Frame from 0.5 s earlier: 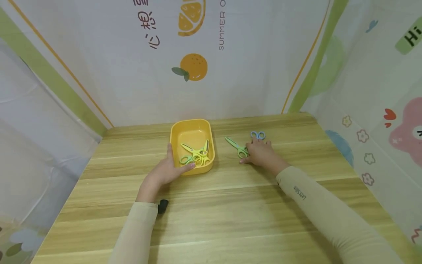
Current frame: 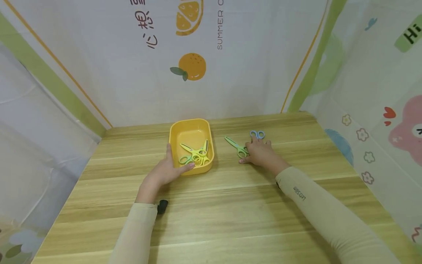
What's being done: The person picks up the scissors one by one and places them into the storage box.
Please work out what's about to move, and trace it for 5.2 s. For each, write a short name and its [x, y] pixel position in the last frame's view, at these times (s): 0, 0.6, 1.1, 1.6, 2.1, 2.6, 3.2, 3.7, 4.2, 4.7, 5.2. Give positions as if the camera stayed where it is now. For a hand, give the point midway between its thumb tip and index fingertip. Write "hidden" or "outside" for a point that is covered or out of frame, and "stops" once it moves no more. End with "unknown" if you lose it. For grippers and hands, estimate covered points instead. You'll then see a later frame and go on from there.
green scissors: [237, 147] [238, 147] [238, 147] [238, 146] [238, 146] [238, 146] [237, 140] [234, 137] [230, 135] [226, 134] [221, 134]
right hand: [240, 154] [240, 154] [239, 154] [239, 156] [239, 156] [239, 156] [239, 151] [235, 148] [231, 147] [227, 147] [222, 146]

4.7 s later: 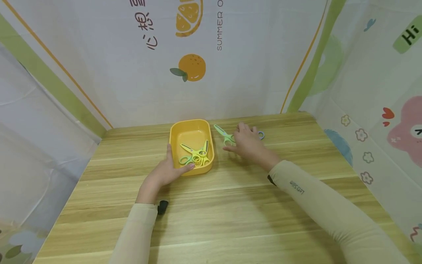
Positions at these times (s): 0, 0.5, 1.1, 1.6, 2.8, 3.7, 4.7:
green scissors: [226, 135] [221, 134] [211, 133] [202, 139] [193, 144] stops
right hand: [227, 148] [222, 147] [213, 147] [202, 147] [201, 136] [224, 127] [252, 131]

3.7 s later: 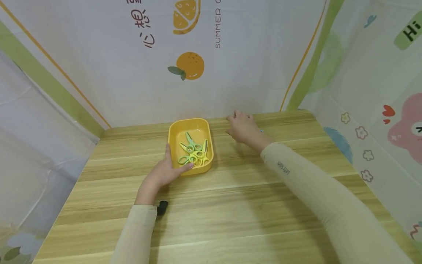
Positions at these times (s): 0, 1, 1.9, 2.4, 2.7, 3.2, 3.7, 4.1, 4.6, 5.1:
right hand: [223, 126] [251, 130] [265, 146] stops

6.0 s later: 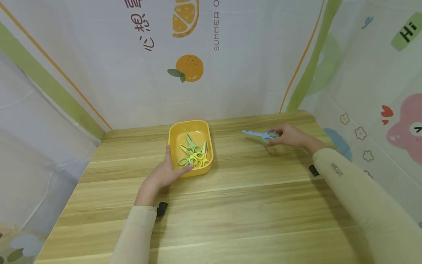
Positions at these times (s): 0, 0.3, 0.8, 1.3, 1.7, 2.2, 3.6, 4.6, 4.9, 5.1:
blue scissors: [261, 135] [260, 133] [260, 128] [258, 125] [256, 123] [254, 121] [248, 120] [243, 118] [238, 119] [235, 119]
right hand: [264, 138] [264, 136] [265, 130] [261, 128] [260, 125] [258, 123] [252, 122] [246, 121] [241, 122] [239, 123]

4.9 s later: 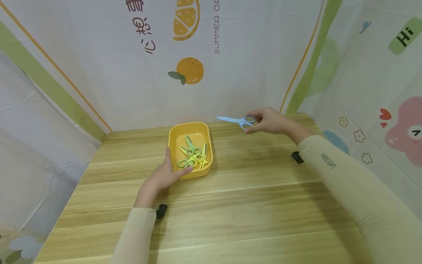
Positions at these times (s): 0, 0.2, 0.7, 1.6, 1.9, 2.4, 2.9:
blue scissors: [238, 121] [235, 121] [229, 122] [211, 134] [204, 137] [196, 140] [191, 138]
right hand: [241, 124] [238, 125] [231, 126] [214, 141] [207, 139] [200, 143] [197, 136]

